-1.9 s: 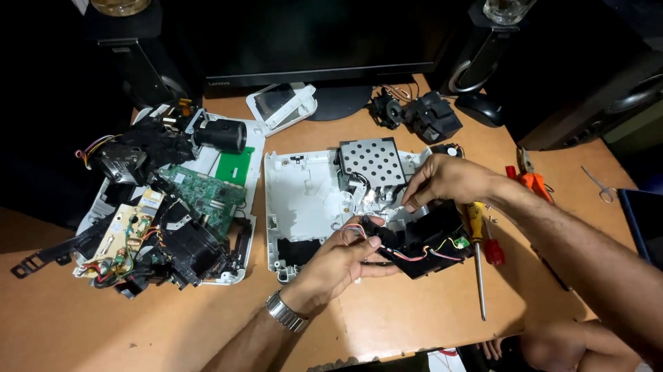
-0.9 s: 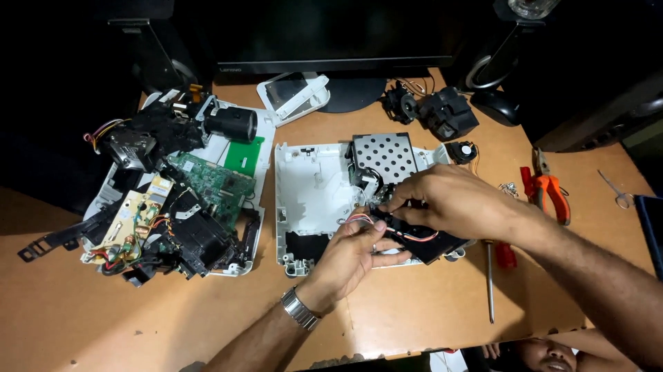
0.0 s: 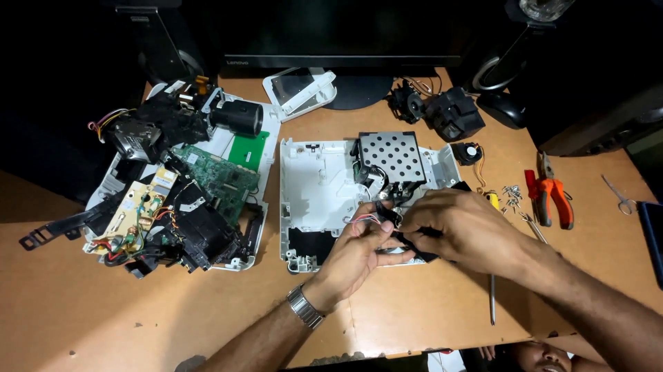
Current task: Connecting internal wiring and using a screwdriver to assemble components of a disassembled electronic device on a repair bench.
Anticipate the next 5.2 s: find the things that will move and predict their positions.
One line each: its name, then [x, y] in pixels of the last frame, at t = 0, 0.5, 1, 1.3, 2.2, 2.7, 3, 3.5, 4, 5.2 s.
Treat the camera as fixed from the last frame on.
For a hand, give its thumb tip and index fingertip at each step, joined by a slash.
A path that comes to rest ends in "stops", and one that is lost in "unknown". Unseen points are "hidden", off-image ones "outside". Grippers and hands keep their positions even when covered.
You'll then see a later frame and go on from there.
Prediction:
black plastic housing with wires: [430, 229] [435, 213] [438, 211] [439, 210] [428, 241] [430, 244] [430, 244] [432, 245] [432, 245] [431, 223]
left hand: [389, 222]/[391, 204] [391, 224]/[391, 201] [395, 228]/[392, 210] [398, 233]/[395, 210] [395, 238]/[391, 210] [400, 240]/[396, 212] [400, 237]/[401, 213] [401, 236]/[400, 211] [400, 236]/[398, 208] [386, 232]/[392, 210]
right hand: [410, 238]/[412, 241] [405, 244]/[407, 246] [399, 248]/[402, 240] [414, 248]/[418, 238] [403, 220]/[399, 223] [405, 223]/[401, 226] [405, 222]/[416, 219] [409, 222]/[400, 217] [412, 221]/[402, 217] [423, 199]/[414, 183]

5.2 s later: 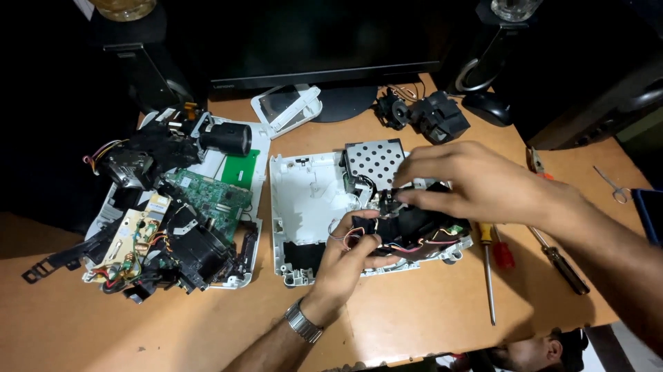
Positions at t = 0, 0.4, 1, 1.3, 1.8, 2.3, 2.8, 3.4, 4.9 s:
black plastic housing with wires: [418, 227] [421, 218] [425, 214] [426, 213] [428, 211] [431, 212] [430, 211] [429, 224] [429, 226]
right hand: [403, 205]/[395, 191] [392, 259]/[390, 243] [394, 253]/[392, 245] [392, 254]/[390, 240] [390, 250]/[394, 245] [394, 245]/[397, 242] [391, 240]/[398, 237] [449, 234]/[472, 186] [518, 226]/[513, 219]

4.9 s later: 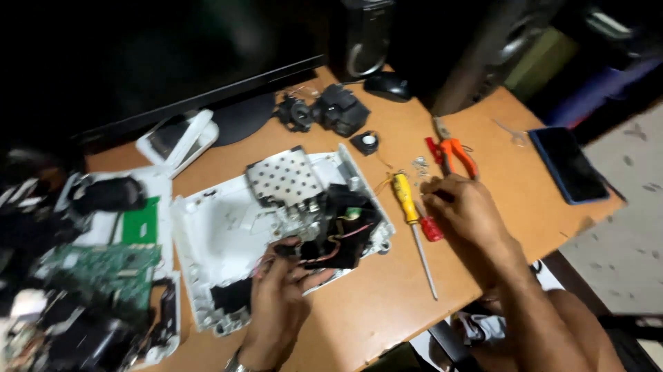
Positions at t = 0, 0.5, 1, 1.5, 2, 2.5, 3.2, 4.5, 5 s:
yellow-handled screwdriver: [412, 219] [412, 219] [412, 219] [403, 224] [415, 210] [400, 199] [396, 192] [397, 185] [401, 184]
small silver screw: hidden hidden hidden hidden hidden [465, 145] [454, 129] [433, 107] [441, 94]
right hand: [429, 199]/[424, 193] [438, 206]/[435, 203] [436, 255]/[432, 246] [418, 278]/[434, 281] [469, 207]/[478, 208] [455, 145]/[465, 146] [441, 130]/[453, 132] [410, 167]/[419, 166] [423, 171]/[405, 161]

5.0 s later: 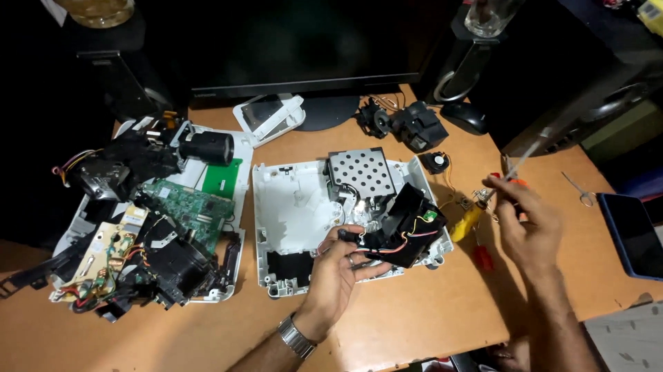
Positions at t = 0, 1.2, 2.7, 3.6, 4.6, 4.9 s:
black plastic housing with wires: [407, 227] [403, 225] [402, 226] [396, 210] [397, 211] [390, 230]
yellow-handled screwdriver: [481, 205] [451, 325] [434, 298] [408, 244] [419, 227] [408, 210]
small silver screw: [546, 131] [374, 234] [356, 240] hidden hidden hidden
right hand: [505, 198]/[489, 184] [430, 308]/[407, 279] [396, 283]/[390, 272] [388, 250]/[380, 251] [378, 239]/[385, 247] [372, 236]/[388, 251]

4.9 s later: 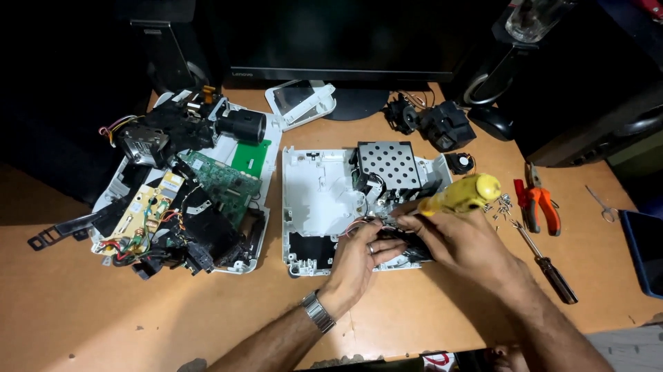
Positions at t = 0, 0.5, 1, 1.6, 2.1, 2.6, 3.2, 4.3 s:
black plastic housing with wires: [416, 222] [418, 231] [418, 233] [419, 221] [418, 229] [418, 226] [429, 206] [432, 218]
yellow-handled screwdriver: [440, 203] [445, 195] [453, 196] [442, 214] [442, 197] [448, 192] [442, 216] [497, 174]
right hand: [403, 224]/[417, 240] [406, 216]/[425, 234] [406, 216]/[402, 217] [410, 232]/[415, 232] [399, 221]/[400, 218] [401, 217]/[400, 216] [398, 225]/[398, 225] [476, 196]/[526, 151]

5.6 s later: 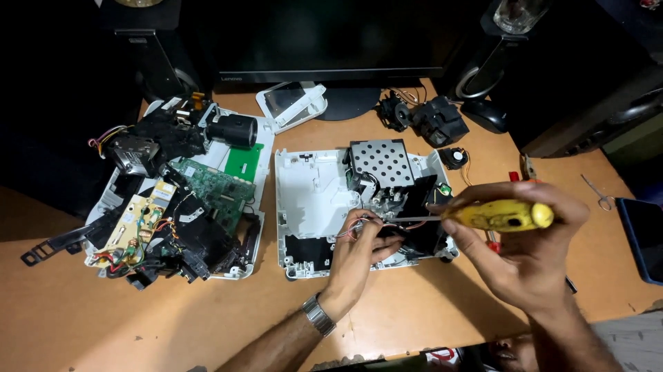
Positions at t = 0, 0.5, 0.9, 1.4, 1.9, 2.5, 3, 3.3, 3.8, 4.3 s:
black plastic housing with wires: [418, 215] [420, 219] [418, 224] [414, 228] [419, 229] [426, 220] [430, 215] [427, 217] [423, 215] [420, 210]
yellow-handled screwdriver: [468, 215] [449, 210] [447, 214] [434, 210] [438, 184] [485, 185] [500, 230] [475, 232] [463, 206] hidden
left hand: [380, 219]/[376, 220] [376, 221]/[378, 220] [372, 221]/[377, 220] [372, 220]/[379, 219] [370, 219]/[376, 217] [374, 218]/[376, 222] [377, 213]/[381, 218] [383, 216]/[383, 218] [348, 218]/[362, 214] [344, 214]/[350, 196]
right hand: [449, 231]/[517, 197] [460, 226]/[480, 187] [438, 216]/[491, 214] [430, 224]/[462, 202] [416, 189]/[453, 177] [474, 184]/[502, 172] [514, 249]/[516, 236] [473, 250]/[479, 236] [422, 244]/[452, 180] [415, 230]/[440, 170]

